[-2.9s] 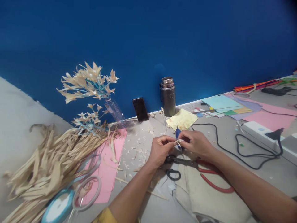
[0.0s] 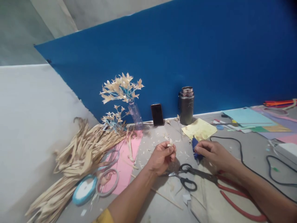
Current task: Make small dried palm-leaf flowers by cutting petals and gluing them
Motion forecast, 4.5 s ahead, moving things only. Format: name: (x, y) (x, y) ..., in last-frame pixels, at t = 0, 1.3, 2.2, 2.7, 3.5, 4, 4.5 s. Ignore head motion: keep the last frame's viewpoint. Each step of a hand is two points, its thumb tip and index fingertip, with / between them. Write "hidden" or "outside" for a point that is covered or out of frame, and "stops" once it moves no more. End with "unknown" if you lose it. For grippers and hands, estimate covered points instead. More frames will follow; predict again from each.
small palm-leaf flower: (170, 144) (154, 142) (179, 154) (181, 152) (192, 164) (182, 150) (184, 128)
blue hot glue gun: (197, 150) hidden (194, 142) (194, 142) (194, 142) (194, 142) (198, 149)
small cut palm-leaf petal: hidden (167, 138) (183, 154) (183, 148) hidden hidden hidden
left hand: (175, 147)/(170, 148) (157, 143)/(154, 147) (181, 152)/(177, 152) (184, 152)/(180, 153) (189, 164)/(192, 165) (186, 152)/(180, 152) (187, 129)/(183, 131)
right hand: (194, 147)/(198, 155) (168, 139)/(167, 141) (183, 155)/(188, 162) (184, 150)/(187, 157) (190, 158)/(191, 161) (191, 151)/(194, 155) (206, 155)/(204, 150)

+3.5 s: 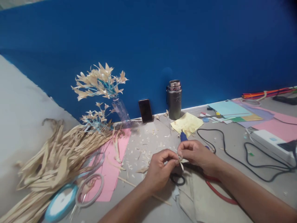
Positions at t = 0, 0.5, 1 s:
small palm-leaf flower: (181, 160) (170, 147) (173, 124)
blue hot glue gun: (183, 137) (183, 137) (187, 144)
left hand: (177, 161)/(180, 162) (174, 149)/(168, 149) (176, 125)/(172, 127)
right hand: (179, 155)/(180, 157) (180, 147)/(182, 151) (194, 149)/(192, 144)

